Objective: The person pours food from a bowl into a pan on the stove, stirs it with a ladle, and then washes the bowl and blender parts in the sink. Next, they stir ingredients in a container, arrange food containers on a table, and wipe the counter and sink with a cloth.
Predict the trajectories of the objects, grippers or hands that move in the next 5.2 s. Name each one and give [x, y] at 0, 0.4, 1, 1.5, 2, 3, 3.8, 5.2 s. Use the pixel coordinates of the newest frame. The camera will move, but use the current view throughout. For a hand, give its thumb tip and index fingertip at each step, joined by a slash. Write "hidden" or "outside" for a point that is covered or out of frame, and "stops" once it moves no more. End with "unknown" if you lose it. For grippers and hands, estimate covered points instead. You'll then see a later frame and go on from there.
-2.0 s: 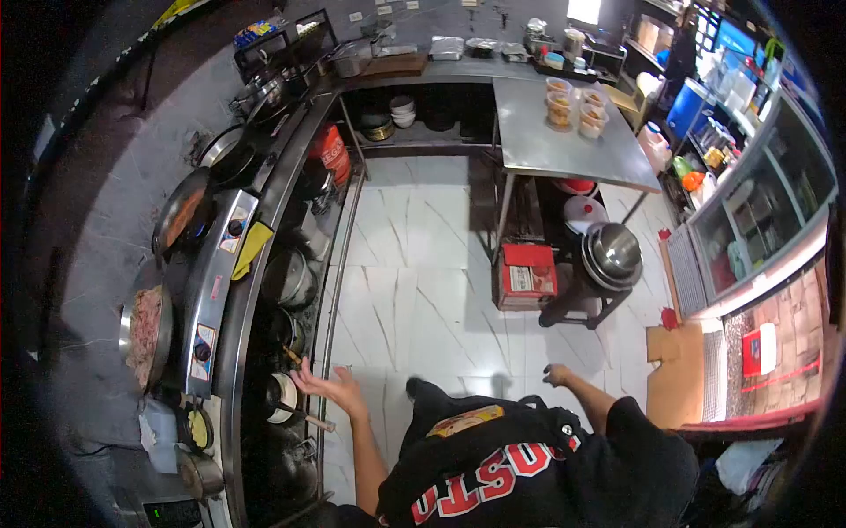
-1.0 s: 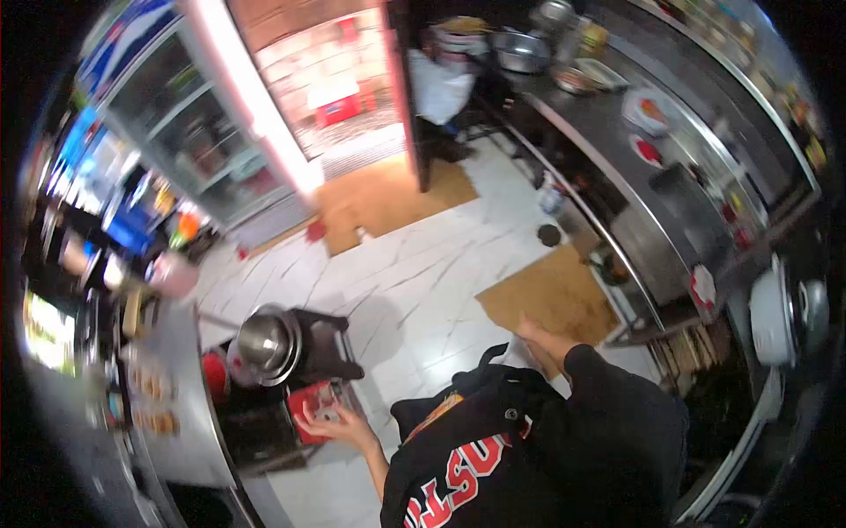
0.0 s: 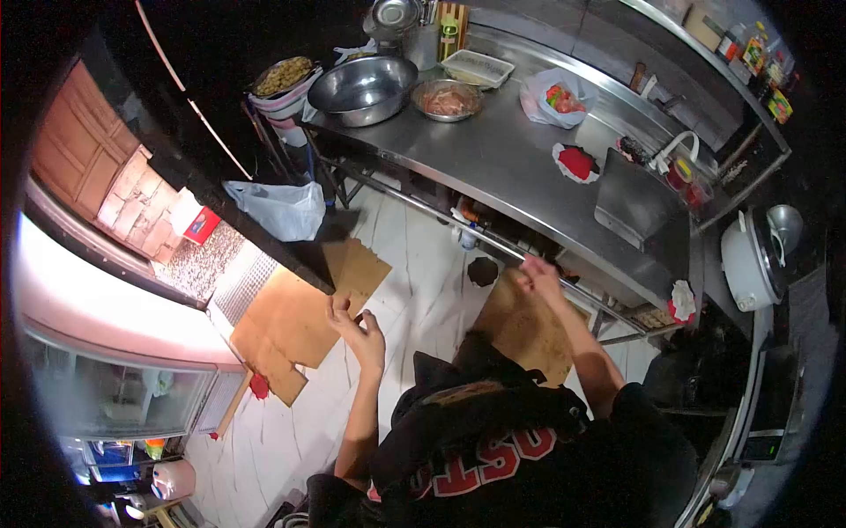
steel mixing bowl: [465, 78] [465, 78] [465, 78] [465, 78] [465, 78] [488, 75] [478, 107] outside
white rectangular plastic tray: [477, 67] [477, 67] [479, 62] [478, 60] [485, 58] [496, 39] [480, 71] hidden
clear plastic wrap: hidden hidden [469, 73] [469, 73] [469, 73] [488, 72] [480, 101] outside
pile of yellow triangular food slices: hidden [467, 77] [467, 77] [467, 77] [467, 77] [485, 72] [476, 102] outside
wrapped steel bowl of raw meat: [447, 100] [447, 100] [449, 96] [451, 92] [447, 105] [450, 83] [450, 83] hidden
left hand: [364, 310]/[348, 294] [407, 189]/[404, 176] [436, 117]/[420, 120] [442, 114]/[424, 113] [431, 132]/[411, 123] [477, 71]/[467, 79] [454, 108]/[447, 108] outside
right hand: [525, 259]/[523, 256] [517, 95]/[516, 94] [493, 78]/[492, 83] [493, 75]/[491, 74] [502, 74]/[497, 71] [517, 65]/[513, 60] [490, 84]/[488, 86] [501, 518]/[501, 521]

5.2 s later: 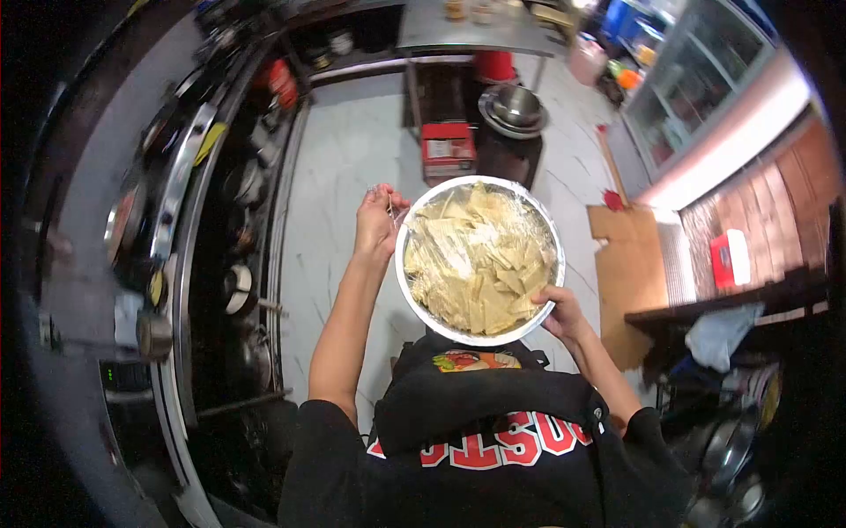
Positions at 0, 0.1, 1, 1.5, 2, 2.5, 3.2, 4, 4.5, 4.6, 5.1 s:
steel mixing bowl: [480, 260] [434, 239] [243, 174] [226, 171] [251, 122] [272, 90] [263, 93] [235, 103] [233, 105] [245, 105] [242, 67]
clear plastic wrap: [476, 253] [431, 232] [245, 160] [231, 165] [247, 111] [267, 83] [256, 81] [239, 92] [247, 86] [258, 83] [256, 54]
pile of yellow triangular food slices: [478, 260] [433, 240] [245, 178] [226, 173] [251, 124] [271, 92] [262, 96] [234, 106] [232, 108] [245, 110] [243, 65]
left hand: [384, 183]/[392, 189] [334, 179]/[343, 184] [236, 129]/[238, 128] [177, 152]/[183, 121] [229, 113]/[232, 104] [247, 93]/[250, 90] [240, 88]/[242, 82] [240, 86]/[237, 90] [256, 79]/[253, 79] [264, 71]/[265, 71] [243, 68]/[236, 55]
right hand: [536, 294]/[525, 288] [503, 265]/[487, 255] [286, 178]/[284, 175] [266, 168]/[266, 169] [291, 112]/[289, 117] [309, 77]/[306, 87] [299, 79]/[297, 86] [265, 84]/[270, 90] [263, 88]/[261, 94] [276, 89]/[273, 93] [267, 50]/[262, 55]

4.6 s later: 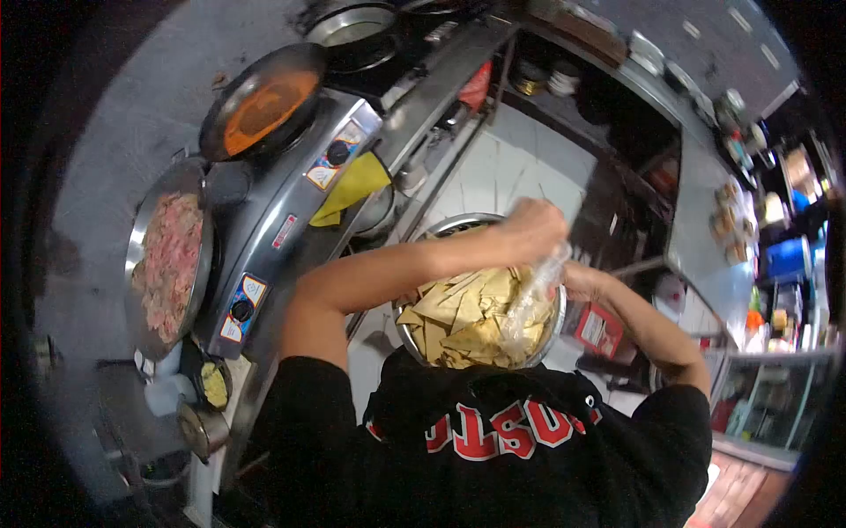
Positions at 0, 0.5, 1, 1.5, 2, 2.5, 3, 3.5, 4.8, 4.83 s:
steel mixing bowl: [480, 296] [508, 173] [308, 12] [264, 33] [256, 43] [252, 44] [252, 37] [244, 35] [242, 12] [239, 12]
clear plastic wrap: [535, 290] [555, 175] outside outside [271, 13] [264, 21] [269, 19] [260, 19] outside outside
pile of yellow triangular food slices: [476, 313] [506, 176] [309, 13] [258, 38] [255, 47] [251, 53] [259, 62] [258, 70] [272, 100] [272, 100]
left hand: [551, 239]/[548, 231] [529, 218]/[514, 126] [313, 30]/outside [295, 14]/[288, 14] [277, 28]/[263, 43] [246, 59]/[222, 62] [241, 99]/[236, 103] [232, 94]/[230, 96] [226, 49]/[216, 64] [225, 45]/[217, 59]
right hand: [542, 288]/[526, 271] [571, 168]/[548, 154] outside outside [269, 2]/outside [261, 2]/outside [264, 4]/outside [258, 2]/outside outside outside

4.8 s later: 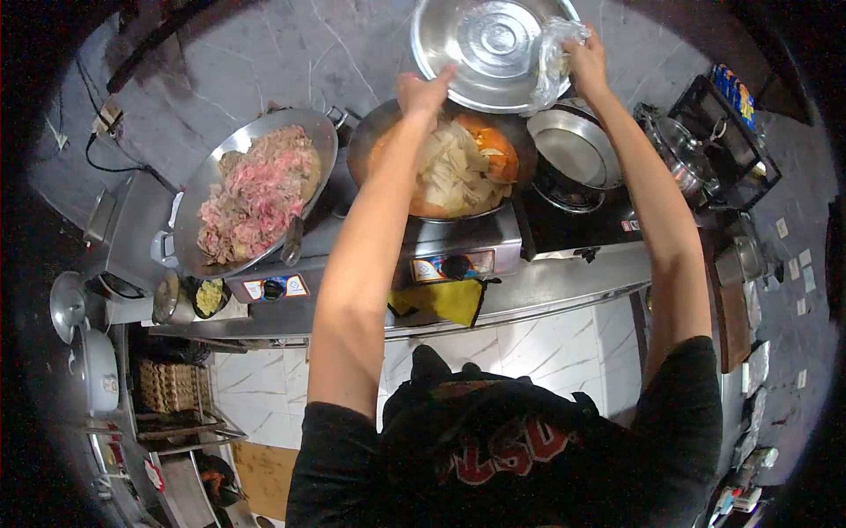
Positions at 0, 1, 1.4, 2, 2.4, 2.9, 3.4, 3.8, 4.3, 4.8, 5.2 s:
steel mixing bowl: [496, 44] [480, 35] [420, 50] [269, 350] outside outside outside outside outside outside hidden
clear plastic wrap: [556, 55] [559, 64] [588, 49] [305, 205] [256, 485] hidden hidden hidden hidden hidden hidden
left hand: [451, 70]/[434, 73] [426, 84]/[435, 32] [382, 90]/[345, 64] [247, 373]/[244, 335] [256, 517]/[243, 506] outside outside outside outside [168, 501]/[164, 495] [172, 468]/[178, 463]
right hand: [563, 38]/[563, 26] [573, 59]/[562, 59] [588, 47]/[580, 41] [331, 181]/[298, 155] [252, 489]/[244, 477] unknown

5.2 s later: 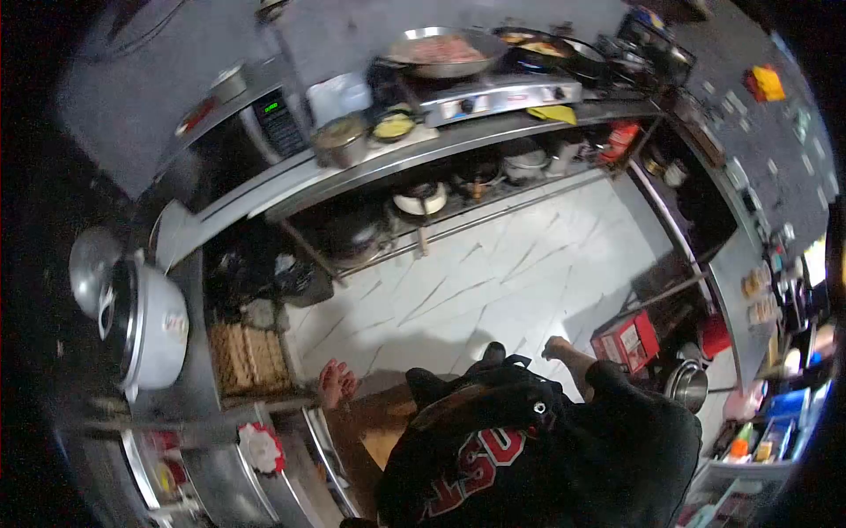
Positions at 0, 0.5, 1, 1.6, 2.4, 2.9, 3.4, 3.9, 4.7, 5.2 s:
long metal ladle: hidden hidden hidden hidden [688, 100] [704, 90] [639, 35] [582, 41] [574, 28] [571, 40]
left hand: [332, 363]/[337, 357] [496, 251]/[492, 254] [497, 245]/[494, 238] [587, 167]/[585, 168] [613, 163]/[614, 165] [598, 181]/[597, 180] [595, 187]/[596, 186] [593, 250]/[593, 250] [601, 216]/[600, 218] [601, 236]/[600, 238]
right hand: [537, 353]/[544, 353] [609, 341]/[608, 337] [633, 285]/[635, 280] [686, 138]/[689, 137] [688, 92]/[688, 93] [712, 94]/[712, 95] [666, 53]/[664, 52] [599, 42]/[590, 39] [588, 30]/[583, 29] [586, 44]/[583, 43]

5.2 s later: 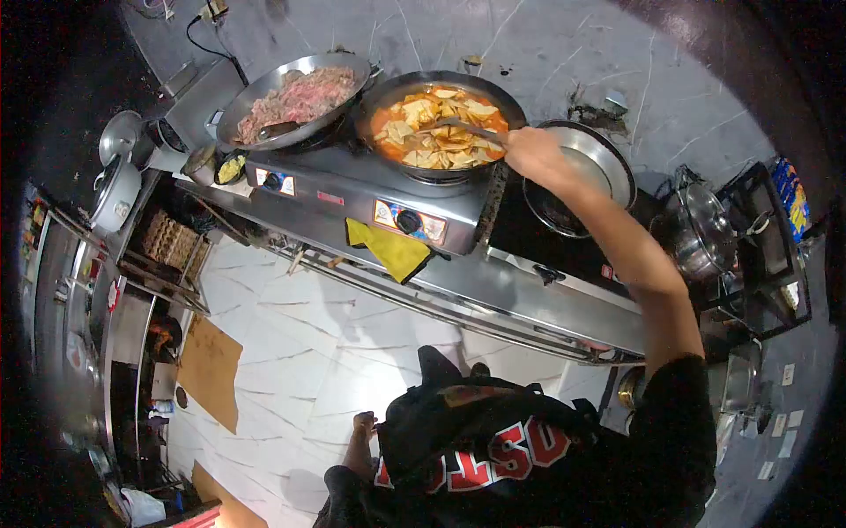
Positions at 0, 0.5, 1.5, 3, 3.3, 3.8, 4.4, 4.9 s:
long metal ladle: [465, 128] [458, 104] [459, 105] [477, 148] [507, 100] [509, 148] [469, 145] [454, 108]
right hand: [512, 150]/[516, 146] [494, 115]/[502, 116] [507, 119]/[508, 120] [548, 159]/[542, 148] [570, 116]/[567, 105] [561, 146]/[562, 146] [535, 150]/[527, 141] [513, 114]/[505, 105]

